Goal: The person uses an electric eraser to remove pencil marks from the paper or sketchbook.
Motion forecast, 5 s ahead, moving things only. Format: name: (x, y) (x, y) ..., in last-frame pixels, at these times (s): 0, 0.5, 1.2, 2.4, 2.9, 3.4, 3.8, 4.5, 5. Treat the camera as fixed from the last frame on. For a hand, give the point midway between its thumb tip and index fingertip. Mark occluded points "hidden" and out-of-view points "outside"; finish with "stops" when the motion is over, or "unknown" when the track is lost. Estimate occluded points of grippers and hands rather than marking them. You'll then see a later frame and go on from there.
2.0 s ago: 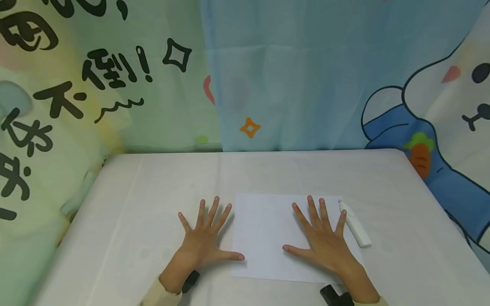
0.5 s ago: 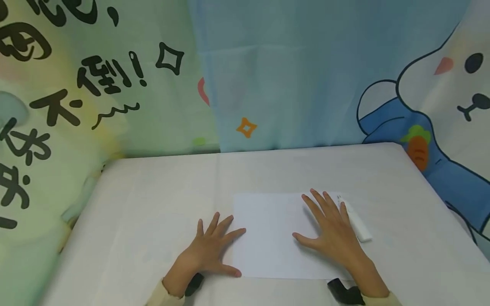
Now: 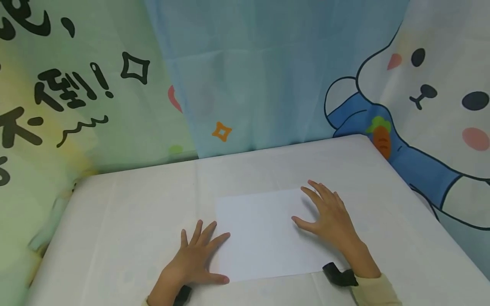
white electric eraser: (327, 210) (327, 210) (332, 210) (317, 206) (316, 203) (312, 200) (315, 197) (306, 200) (306, 202)
right hand: (310, 200) (324, 196) (338, 206) (325, 202) (324, 197) (321, 193) (326, 191) (316, 192) (312, 195)

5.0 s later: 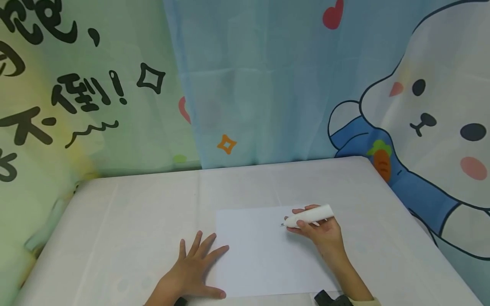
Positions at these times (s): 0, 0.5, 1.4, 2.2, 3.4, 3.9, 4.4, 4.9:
white electric eraser: (309, 217) (304, 218) (290, 212) (275, 201) (261, 201) (259, 204) stops
right hand: (314, 210) (308, 214) (296, 208) (283, 199) (269, 203) stops

